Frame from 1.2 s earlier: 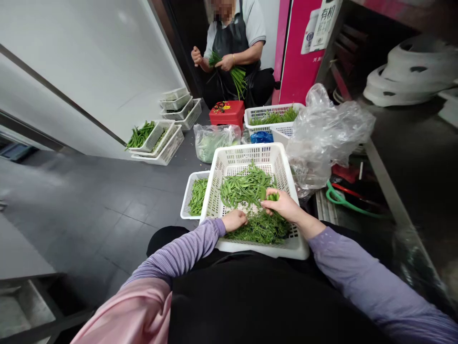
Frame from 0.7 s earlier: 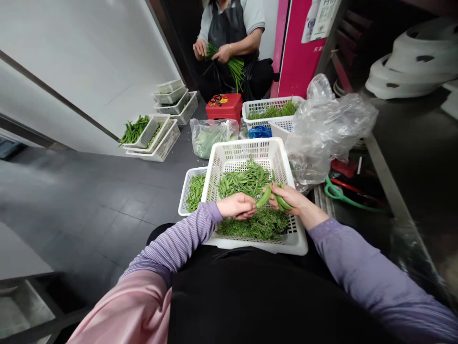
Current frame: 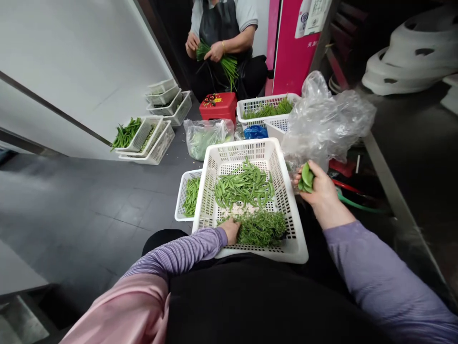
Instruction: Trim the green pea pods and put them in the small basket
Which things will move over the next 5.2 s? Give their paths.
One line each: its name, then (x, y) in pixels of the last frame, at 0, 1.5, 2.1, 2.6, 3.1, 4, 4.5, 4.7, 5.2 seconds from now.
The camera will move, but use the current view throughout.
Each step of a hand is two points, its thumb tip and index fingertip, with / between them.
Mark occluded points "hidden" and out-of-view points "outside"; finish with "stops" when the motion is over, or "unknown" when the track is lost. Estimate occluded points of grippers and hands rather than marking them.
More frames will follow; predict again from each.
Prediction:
handful of green pea pods: (306, 178) (277, 204) (278, 215) (271, 196) (286, 183) (287, 178) (286, 177) (286, 178) (284, 200)
left hand: (242, 233)/(243, 226) (244, 223)/(243, 215) (256, 211)/(251, 216) (258, 195)/(254, 199) (263, 197)/(262, 203) (263, 201)/(260, 199) (262, 198)/(263, 197) (262, 202)/(262, 199) (257, 216)/(254, 214)
right hand: (303, 162)/(299, 168) (264, 197)/(265, 195) (263, 206)/(262, 211) (262, 198)/(260, 199) (278, 176)/(279, 177) (277, 181)/(276, 180) (277, 179)/(276, 179) (276, 179)/(276, 180) (267, 197)/(268, 197)

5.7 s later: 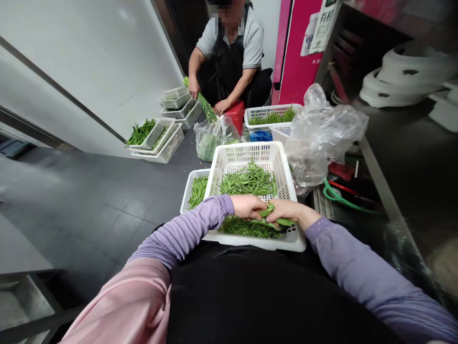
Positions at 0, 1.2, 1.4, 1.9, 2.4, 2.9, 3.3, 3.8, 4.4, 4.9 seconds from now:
handful of green pea pods: (282, 220) (274, 198) (280, 199) (272, 201) (269, 208) (271, 206) (272, 214) (275, 217) (304, 175) (299, 169)
left hand: (261, 220)/(258, 215) (260, 203)/(258, 209) (261, 204)/(259, 212) (257, 208)/(256, 214) (261, 214)/(259, 209) (259, 216)/(257, 220) (246, 211)/(244, 216) (254, 219)/(252, 218) (251, 217)/(256, 212) (277, 189)/(272, 184)
right hand: (268, 222)/(262, 218) (264, 192)/(265, 189) (268, 190)/(267, 190) (263, 192)/(266, 193) (256, 201)/(261, 200) (259, 199)/(261, 199) (257, 211)/(258, 210) (260, 215)/(259, 216) (299, 163)/(299, 161) (298, 157)/(299, 158)

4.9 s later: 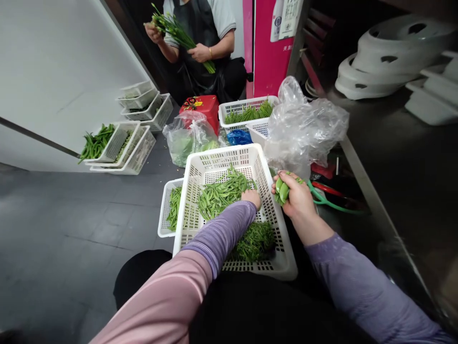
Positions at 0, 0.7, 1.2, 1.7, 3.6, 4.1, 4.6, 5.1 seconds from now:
handful of green pea pods: (283, 189) (272, 205) (253, 281) (251, 268) (265, 231) (173, 215) hidden hidden
left hand: (262, 201)/(255, 194) (239, 202)/(237, 203) (235, 267)/(239, 253) (234, 269)/(234, 267) (226, 250)/(227, 254) (218, 250)/(223, 241) (193, 237)/(192, 236) (217, 230)/(218, 234)
right hand: (280, 175)/(281, 174) (263, 194)/(266, 194) (233, 273)/(238, 267) (239, 251)/(242, 253) (258, 220)/(261, 220) (166, 209)/(165, 209) (159, 218)/(164, 213) (221, 273)/(224, 271)

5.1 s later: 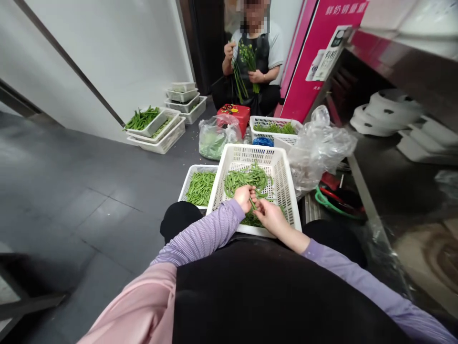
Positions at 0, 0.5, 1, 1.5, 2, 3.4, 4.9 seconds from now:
handful of green pea pods: (253, 204) (266, 206) (265, 205) (269, 219) (276, 187) (267, 202) (281, 184)
left hand: (253, 187)/(255, 188) (262, 211)/(261, 214) (248, 200)/(247, 203) (258, 218)/(255, 217) (248, 210)/(249, 208) (261, 208)/(262, 208) (250, 212)/(251, 214)
right hand: (254, 212)/(257, 210) (265, 205)/(270, 206) (270, 214)/(273, 211) (267, 226)/(267, 223) (273, 190)/(271, 188) (269, 196)/(267, 197) (278, 178)/(274, 180)

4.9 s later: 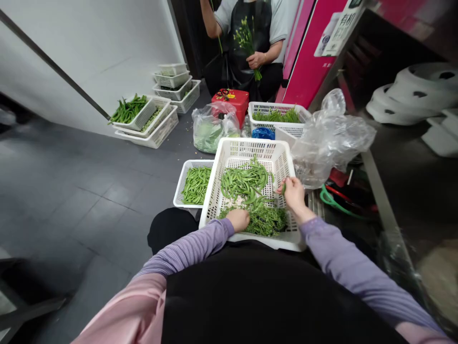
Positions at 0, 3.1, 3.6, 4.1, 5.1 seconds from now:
handful of green pea pods: (283, 188) hidden hidden (273, 198) (277, 231)

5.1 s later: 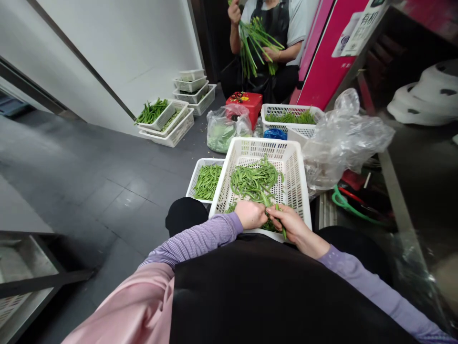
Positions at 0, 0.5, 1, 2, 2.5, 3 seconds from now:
handful of green pea pods: (279, 220) (289, 230) (272, 198) (282, 211) (284, 221) (288, 233)
left hand: (263, 212)/(258, 211) (255, 212)/(257, 210) (260, 199)/(259, 210) (266, 210)/(264, 211) unknown
right hand: (267, 208)/(273, 215) (270, 219)/(274, 223) (267, 192)/(268, 198) (268, 196)/(272, 202) unknown

